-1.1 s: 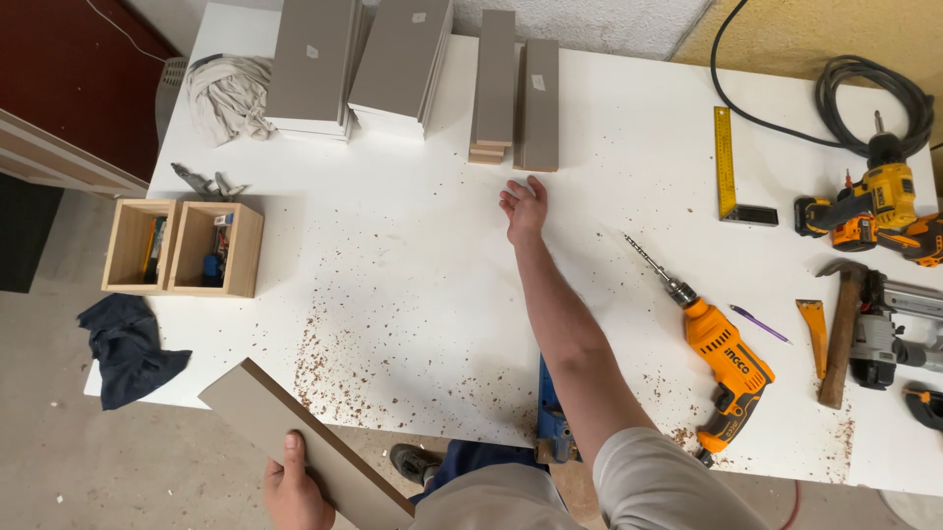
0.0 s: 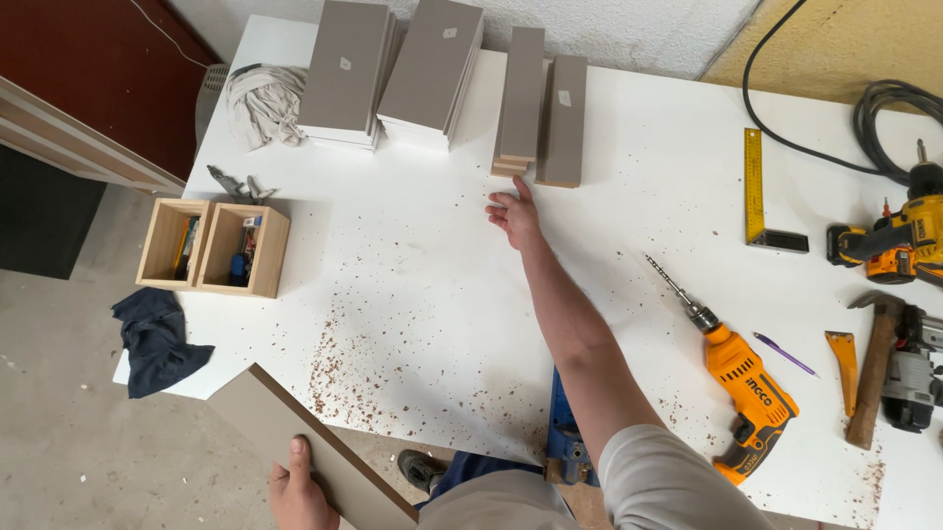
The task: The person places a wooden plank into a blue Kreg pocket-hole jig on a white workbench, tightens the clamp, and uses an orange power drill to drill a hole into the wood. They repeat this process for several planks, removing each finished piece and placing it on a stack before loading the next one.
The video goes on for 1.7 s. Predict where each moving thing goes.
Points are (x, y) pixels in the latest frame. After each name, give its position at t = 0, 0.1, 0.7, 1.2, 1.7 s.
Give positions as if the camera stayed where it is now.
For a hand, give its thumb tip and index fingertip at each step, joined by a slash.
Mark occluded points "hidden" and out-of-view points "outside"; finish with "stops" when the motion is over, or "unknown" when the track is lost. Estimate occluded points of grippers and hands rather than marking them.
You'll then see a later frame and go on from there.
left hand: (293, 441)/(297, 434) (294, 442)/(297, 434) (301, 440)/(312, 461) (274, 443)/(315, 450) (281, 458)/(299, 449)
right hand: (499, 194)/(512, 178) (498, 195)/(509, 178) (500, 186)/(510, 171) (500, 180)/(507, 164) (522, 177)/(540, 165)

